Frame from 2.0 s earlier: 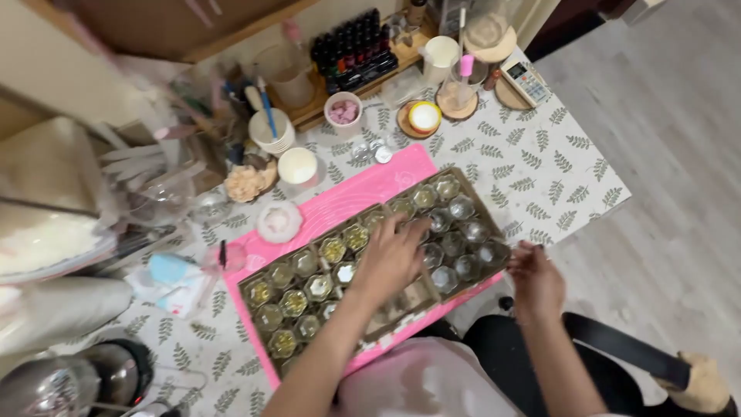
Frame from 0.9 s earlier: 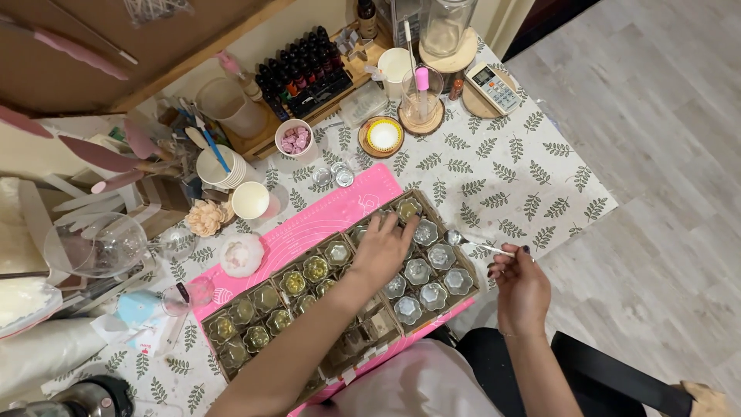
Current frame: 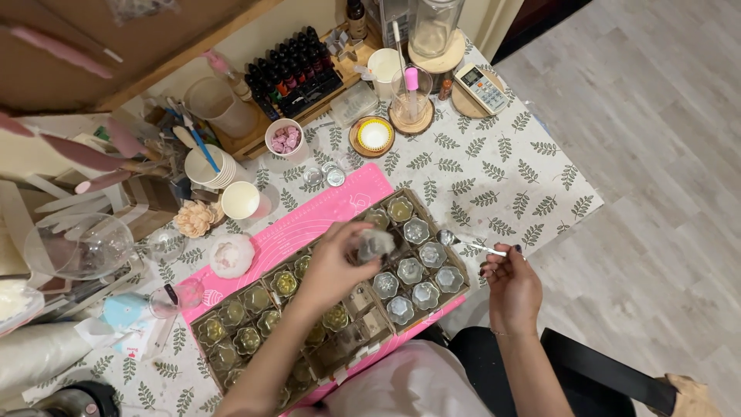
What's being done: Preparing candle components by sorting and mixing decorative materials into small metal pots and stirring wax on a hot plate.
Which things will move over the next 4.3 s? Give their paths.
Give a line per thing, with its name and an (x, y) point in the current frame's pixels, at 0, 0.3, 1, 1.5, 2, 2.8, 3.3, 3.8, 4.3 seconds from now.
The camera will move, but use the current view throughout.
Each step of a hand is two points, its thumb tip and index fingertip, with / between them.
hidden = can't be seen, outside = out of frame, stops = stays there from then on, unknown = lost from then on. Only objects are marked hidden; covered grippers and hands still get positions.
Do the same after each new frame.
small metal spoon: (472, 244) (445, 240) outside outside outside outside outside outside outside
small faceted glass cup: (372, 246) (322, 284) outside outside outside outside outside outside outside
left hand: (377, 263)/(369, 224) (314, 294)/(320, 259) outside/(149, 413) outside outside outside outside outside outside
right hand: (516, 251)/(498, 249) (494, 239)/(472, 241) (104, 402)/(123, 416) outside outside outside outside outside outside

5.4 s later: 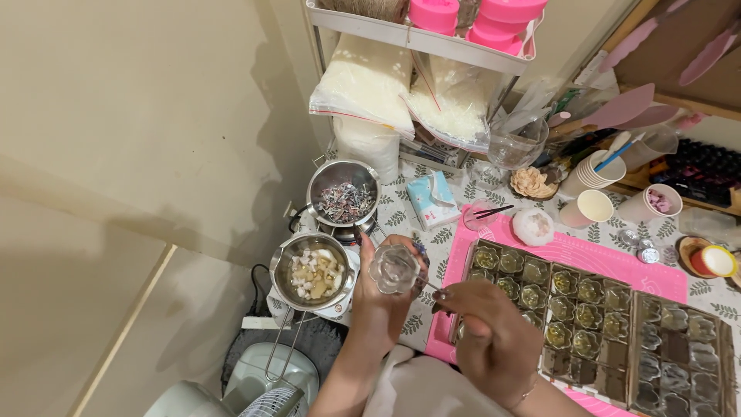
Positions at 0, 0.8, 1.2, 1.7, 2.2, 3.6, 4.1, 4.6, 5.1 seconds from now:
small metal spoon: (431, 286) (435, 294) (430, 291) (422, 267) (425, 254) (405, 273) (399, 261) (406, 255) (574, 203)
small faceted glass cup: (395, 269) (395, 282) (389, 282) (385, 280) (387, 276) (384, 281) (383, 292) (384, 282) (417, 264)
left hand: (363, 240)/(407, 256) (362, 239)/(412, 269) (354, 238)/(407, 268) (351, 239)/(399, 265) (356, 236)/(401, 260) (374, 232)/(399, 271) (377, 245)/(396, 284) (376, 241)/(396, 268) (438, 297)/(419, 236)
right hand: (465, 308)/(453, 297) (482, 312)/(462, 292) (459, 321)/(448, 305) (464, 244)/(439, 262) (465, 223)/(441, 243) (422, 269)/(423, 274) (416, 215)/(410, 243) (422, 200)/(417, 225) (651, 203)/(623, 211)

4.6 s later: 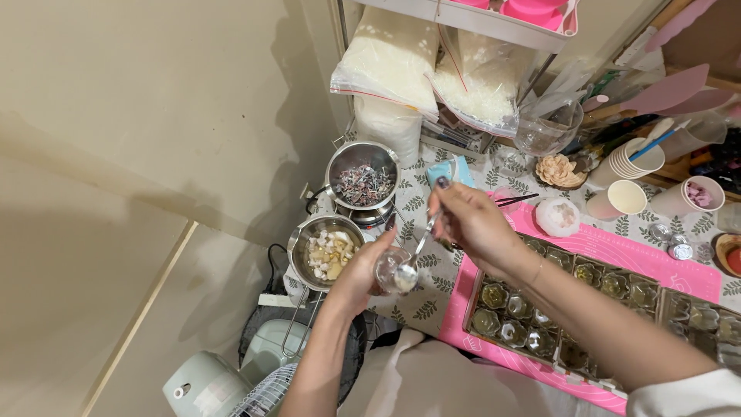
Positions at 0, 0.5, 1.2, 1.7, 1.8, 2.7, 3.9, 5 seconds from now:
small metal spoon: (420, 246) (608, 198) (477, 274) (459, 277) (455, 277) (391, 266) (361, 229) (364, 238)
small faceted glass cup: (396, 271) (431, 256) (446, 257) (426, 259) (420, 258) (351, 252) (331, 254) (255, 286)
left hand: (389, 229)/(408, 257) (453, 292)/(435, 226) (469, 273)/(444, 240) (452, 262)/(419, 237) (445, 264)/(413, 241) (375, 256)/(355, 242) (353, 256)/(339, 246) (280, 288)/(256, 270)
right hand: (440, 189)/(433, 215) (699, 202)/(665, 210) (503, 287)/(498, 285) (480, 298)/(477, 291) (476, 296)/(472, 289) (410, 276)/(405, 270) (396, 251)/(387, 245) (392, 243)/(380, 235)

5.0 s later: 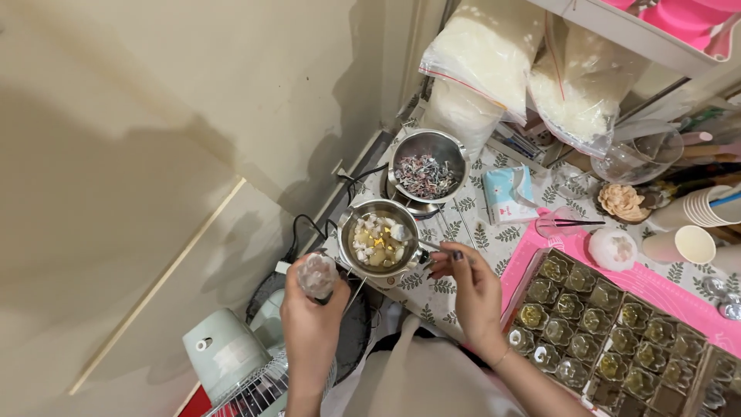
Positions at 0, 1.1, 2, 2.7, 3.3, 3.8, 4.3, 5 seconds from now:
small metal spoon: (426, 244) (400, 234) (398, 240) (409, 256) (407, 261) hidden hidden hidden
small faceted glass cup: (316, 276) (332, 282) (336, 281) (335, 278) (348, 273) (474, 308) outside outside
left hand: (342, 282)/(318, 259) (356, 289)/(334, 270) (358, 284)/(320, 275) (360, 286)/(327, 271) (370, 285)/(341, 262) (503, 344)/(494, 294) outside outside
right hand: (456, 256)/(443, 245) (416, 237)/(407, 233) (415, 252)/(405, 238) (433, 272)/(421, 257) (418, 291)/(408, 270) (536, 359)/(529, 328) outside outside

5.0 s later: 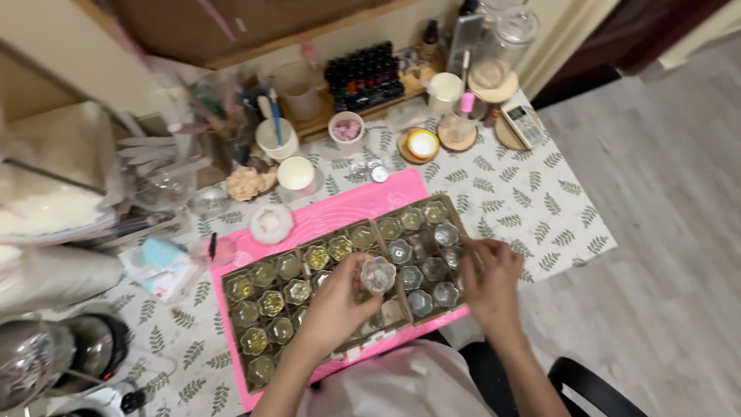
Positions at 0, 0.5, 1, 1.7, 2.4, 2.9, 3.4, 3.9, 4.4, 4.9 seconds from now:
small faceted glass cup: (377, 275) (427, 226) (429, 236) (429, 236) (429, 236) (429, 236) hidden hidden hidden hidden
small faceted glass cup: (446, 294) (446, 294) (453, 284) (446, 287) (274, 332) outside outside outside outside outside
left hand: (381, 300)/(370, 259) (425, 241)/(426, 207) (415, 249)/(415, 218) (367, 290)/(354, 262) (265, 378)/(225, 337) outside outside outside outside outside
right hand: (466, 261)/(464, 240) (513, 270)/(513, 265) (455, 293)/(455, 277) (418, 314)/(431, 289) (261, 367)/(256, 321) outside outside outside outside outside

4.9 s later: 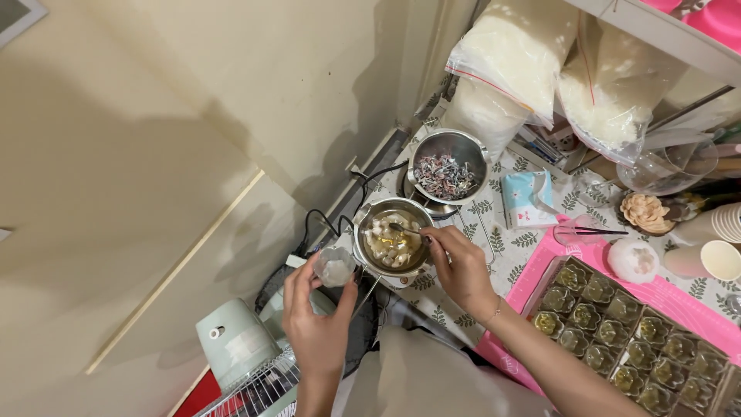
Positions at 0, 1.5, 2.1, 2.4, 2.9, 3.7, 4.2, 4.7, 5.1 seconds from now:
small metal spoon: (409, 231) (448, 274) (476, 253) (479, 253) (486, 256) (480, 248) (500, 252) (514, 266) (514, 268)
small faceted glass cup: (335, 266) (411, 248) (426, 238) (429, 238) (435, 240) (428, 246) (435, 248) (447, 250) (445, 252)
left hand: (350, 280)/(320, 252) (418, 266)/(399, 229) (432, 256)/(413, 219) (436, 254)/(416, 218) (439, 253)/(424, 220) (434, 258)/(415, 227) (444, 258)/(416, 231) (455, 264)/(425, 233) (454, 264)/(425, 234)
right hand: (433, 242)/(425, 231) (455, 298)/(446, 280) (464, 290)/(464, 272) (475, 288)/(469, 267) (473, 278)/(473, 259) (501, 246)/(484, 246) (500, 268)/(490, 258) (511, 279)/(507, 270) (518, 278)/(506, 270)

